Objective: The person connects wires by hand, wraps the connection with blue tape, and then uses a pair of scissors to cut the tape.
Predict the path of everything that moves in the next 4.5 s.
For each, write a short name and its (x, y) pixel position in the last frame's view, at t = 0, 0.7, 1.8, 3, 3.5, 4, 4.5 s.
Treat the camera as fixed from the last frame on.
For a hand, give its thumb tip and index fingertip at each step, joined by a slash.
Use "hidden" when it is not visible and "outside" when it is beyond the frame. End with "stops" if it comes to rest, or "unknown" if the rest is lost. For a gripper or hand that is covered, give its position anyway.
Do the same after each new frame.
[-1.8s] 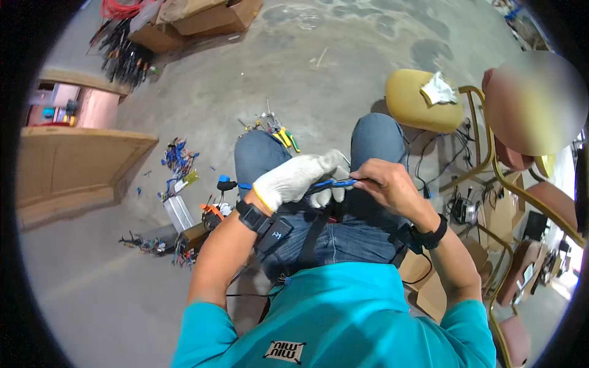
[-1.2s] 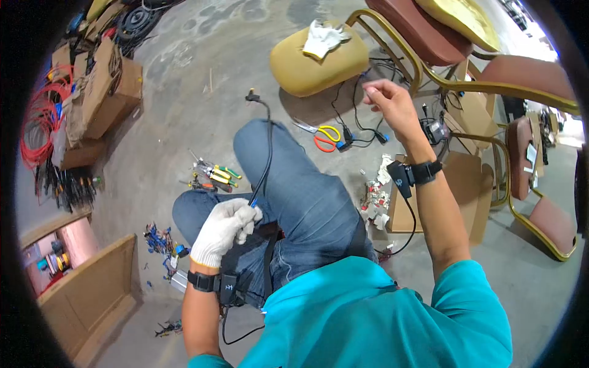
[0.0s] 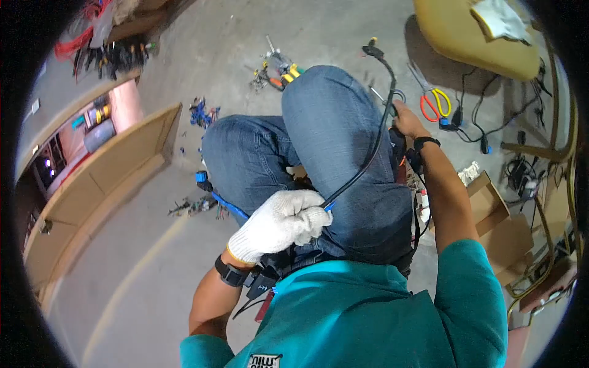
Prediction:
black cable with blue-taped splices and connectors: (325, 205) (351, 208) (331, 223) (322, 218) (326, 214) (322, 214) (316, 213)
roll of blue tape: (397, 98) (475, 107) (333, 211) (336, 194) (333, 194) (361, 203) (345, 207)
left hand: (324, 221)/(325, 221) (342, 219)/(343, 223) (323, 226)/(326, 222) (308, 218)/(314, 213) (308, 221)/(313, 214) (306, 221)/(312, 221) (303, 222)/(311, 222)
right hand: (396, 118)/(391, 102) (461, 111)/(462, 114) (333, 232)/(340, 219) (334, 211)/(345, 208) (333, 217)/(339, 207) (344, 215)/(359, 211) (346, 223)/(335, 220)

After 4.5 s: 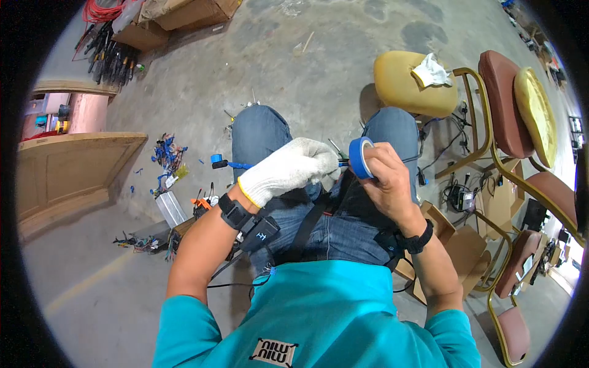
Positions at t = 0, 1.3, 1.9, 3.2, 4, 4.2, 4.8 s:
black cable with blue-taped splices and connectors: (342, 163) (350, 173) (350, 172) (354, 187) (243, 169) stops
roll of blue tape: (362, 157) (365, 148) (364, 156) (372, 146) (387, 148) (378, 146) (364, 154)
left hand: (339, 162)/(336, 175) (346, 171)/(338, 182) (349, 165)/(342, 178) (351, 180)/(339, 190) (349, 149)/(356, 118) (371, 177)/(382, 138) (359, 189)/(352, 166)
right hand: (358, 179)/(358, 164) (355, 178)/(365, 164) (357, 178)/(361, 169) (378, 160)/(373, 154) (413, 142)/(392, 126) (407, 138)/(393, 116) (393, 142)/(362, 140)

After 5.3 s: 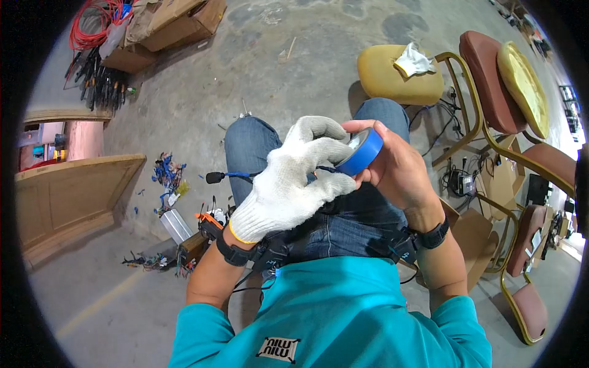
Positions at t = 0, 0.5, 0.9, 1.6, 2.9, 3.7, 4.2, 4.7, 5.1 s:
roll of blue tape: (359, 152) (362, 154) (351, 159) (338, 149) (344, 162) (347, 172) (340, 162) (340, 165) (344, 170)
left hand: (348, 185)/(345, 158) (347, 187)/(347, 159) (344, 189)/(347, 159) (343, 179)/(334, 136) (347, 183)/(353, 127) (347, 192)/(362, 138) (353, 188)/(343, 132) (350, 193)/(350, 132) (354, 193)/(352, 141)
right hand: (379, 122)/(343, 129) (379, 126)/(345, 133) (373, 131)/(345, 131) (352, 166)/(356, 134) (365, 163)/(369, 153) (372, 178)/(379, 168) (371, 171)/(377, 158) (365, 168)/(368, 157) (367, 168)/(375, 162)

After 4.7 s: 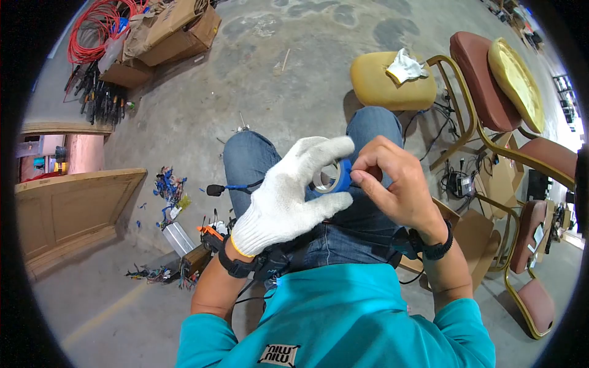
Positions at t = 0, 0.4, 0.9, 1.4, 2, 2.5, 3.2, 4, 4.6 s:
black cable with blue-taped splices and connectors: (242, 188) (242, 188) (242, 188) (242, 188) (242, 188) (337, 184) (330, 150) (338, 169) (340, 184)
roll of blue tape: (332, 176) (336, 180) (351, 161) (342, 177) (350, 143) (393, 150) (344, 187) (365, 159) (366, 166)
left hand: (343, 202)/(340, 144) (347, 202)/(343, 152) (337, 193)/(324, 119) (351, 199)/(344, 150) (347, 155)/(334, 125) (325, 189)/(329, 177) (317, 160)/(321, 146) (328, 180)/(334, 164) (340, 188)/(338, 199)
right hand: (356, 177)/(358, 167) (359, 178)/(365, 171) (369, 166)/(375, 160) (361, 169)/(366, 161) (353, 171)/(348, 163) (379, 151)/(377, 145) (341, 191)/(325, 195) (346, 170)/(341, 158) (344, 185)/(344, 177)

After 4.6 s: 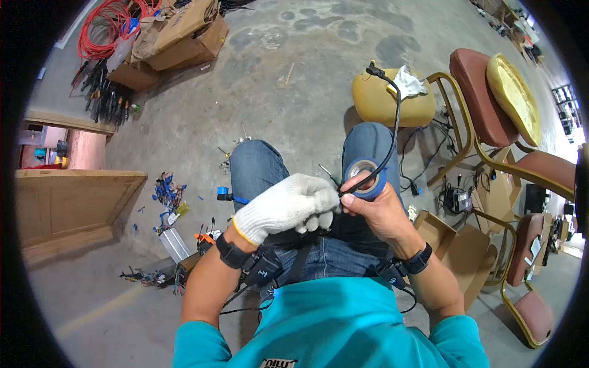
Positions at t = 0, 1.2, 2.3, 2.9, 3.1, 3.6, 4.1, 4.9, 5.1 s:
black cable with blue-taped splices and connectors: (340, 195) (340, 197) (339, 206) (332, 212) (333, 213) (338, 199) (319, 176) stops
roll of blue tape: (364, 179) (365, 175) (373, 178) (366, 186) (365, 186) (367, 184) (367, 177) (348, 181) (344, 183)
left hand: (339, 199)/(336, 211) (340, 200)/(338, 214) (336, 210)/(339, 225) (335, 217)/(335, 233) (336, 216)/(339, 232) (341, 206)/(341, 218) (321, 184)/(321, 196) stops

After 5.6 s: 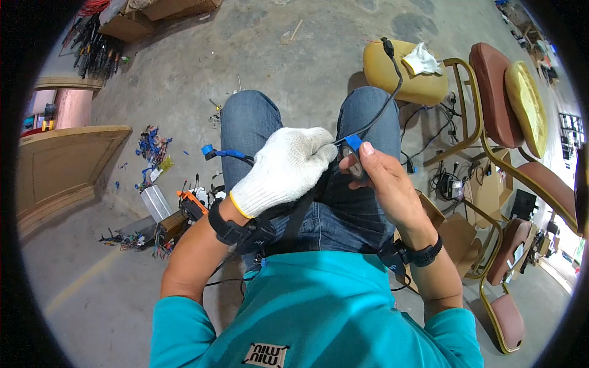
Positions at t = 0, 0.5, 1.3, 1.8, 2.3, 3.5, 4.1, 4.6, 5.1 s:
black cable with blue-taped splices and connectors: (335, 144) (335, 148) (335, 155) (338, 157) stops
roll of blue tape: (356, 157) (352, 163) (347, 171) (347, 175) (346, 172) (335, 137) (362, 177) (357, 179) (343, 158)
left hand: (328, 150)/(326, 150) (325, 157)/(321, 155) (324, 165)/(322, 161) (327, 168)/(326, 162) (335, 165)/(329, 168) (334, 162)/(329, 168) (337, 164)/(338, 166) (334, 165)/(331, 164) (337, 162)/(334, 170)
right hand: (365, 144)/(342, 167) (360, 146)/(342, 170) (352, 156)/(340, 160) (342, 156)/(335, 157) (341, 156)/(337, 150) (341, 160)/(345, 149) (386, 130)/(345, 132) (359, 155)/(340, 167) (348, 173)/(337, 139)

